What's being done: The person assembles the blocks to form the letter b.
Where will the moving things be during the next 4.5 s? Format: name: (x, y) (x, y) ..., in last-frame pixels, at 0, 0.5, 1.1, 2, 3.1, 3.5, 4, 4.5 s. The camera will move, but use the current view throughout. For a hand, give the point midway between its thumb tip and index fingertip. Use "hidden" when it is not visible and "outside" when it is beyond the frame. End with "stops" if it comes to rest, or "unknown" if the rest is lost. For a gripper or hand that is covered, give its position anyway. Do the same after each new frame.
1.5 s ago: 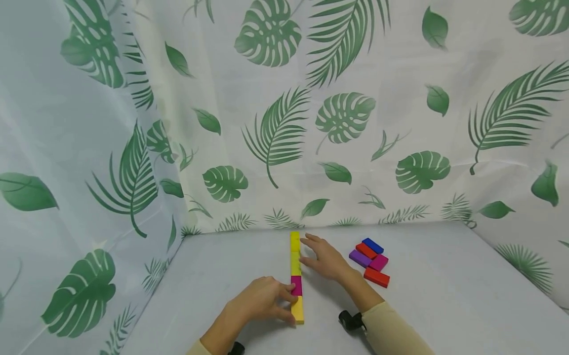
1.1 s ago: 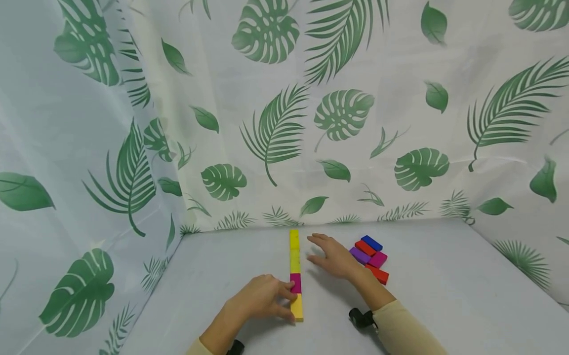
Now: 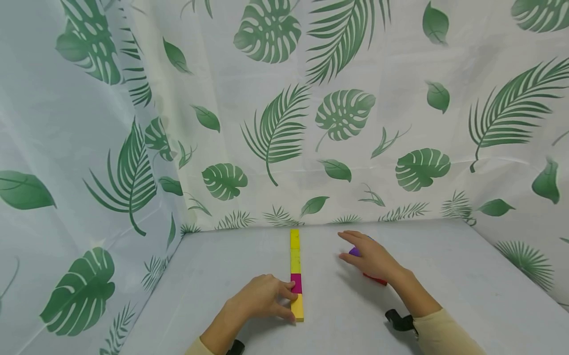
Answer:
red block: (376, 280) (376, 280) (376, 280) (376, 276) (371, 277) (365, 276) (353, 272) (346, 269)
right hand: (348, 244) (355, 244) (362, 250) (375, 266) (376, 274) (371, 272) (361, 269) (355, 266)

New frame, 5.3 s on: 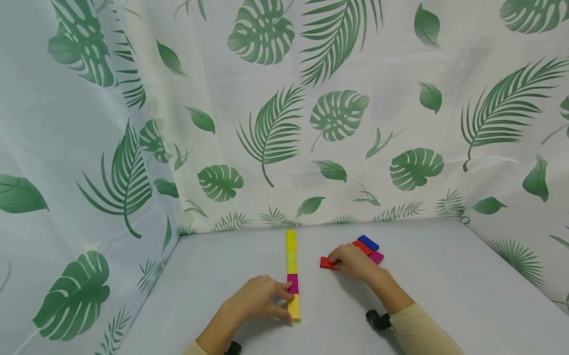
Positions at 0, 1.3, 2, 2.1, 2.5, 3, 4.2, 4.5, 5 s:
red block: (330, 263) (312, 262) (310, 263) stops
right hand: (339, 262) (322, 260) (321, 262) (320, 262) (320, 263) (319, 264) (317, 265) (314, 265) (323, 254)

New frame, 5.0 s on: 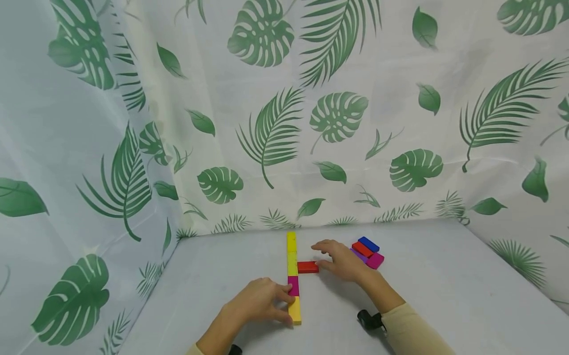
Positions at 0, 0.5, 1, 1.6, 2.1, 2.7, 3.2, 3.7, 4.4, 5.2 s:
purple block: (358, 256) (358, 256) (358, 256) (358, 256) (354, 255) (349, 258) (344, 261) (342, 263) (341, 264) (337, 268)
right hand: (323, 256) (335, 248) (346, 245) (355, 249) (358, 252) (355, 257) (352, 259) (348, 262) (346, 263) (342, 265)

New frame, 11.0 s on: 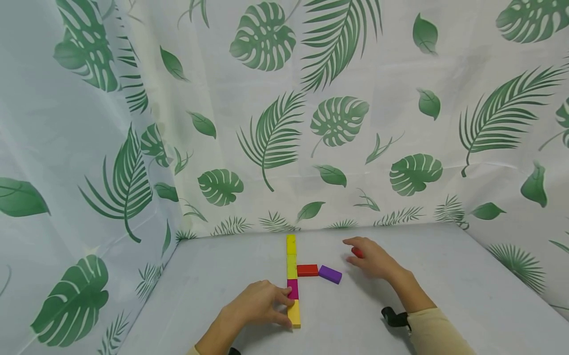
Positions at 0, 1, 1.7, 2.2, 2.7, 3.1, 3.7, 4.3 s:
red block: (359, 252) (361, 253) (361, 253) (357, 256) (355, 258) (353, 261) (353, 266) (355, 274)
right hand: (354, 249) (363, 251) (364, 255) (363, 256) (362, 258) (360, 261) (360, 265) (360, 272)

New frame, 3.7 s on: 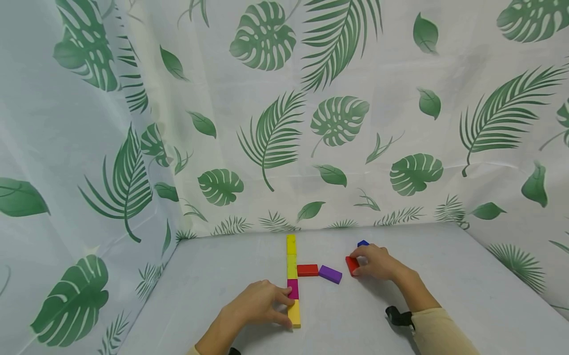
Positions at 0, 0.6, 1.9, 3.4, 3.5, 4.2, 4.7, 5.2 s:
red block: (353, 266) (355, 274) (354, 285) (352, 288) stops
right hand: (360, 265) (360, 272) (362, 282) (360, 286) stops

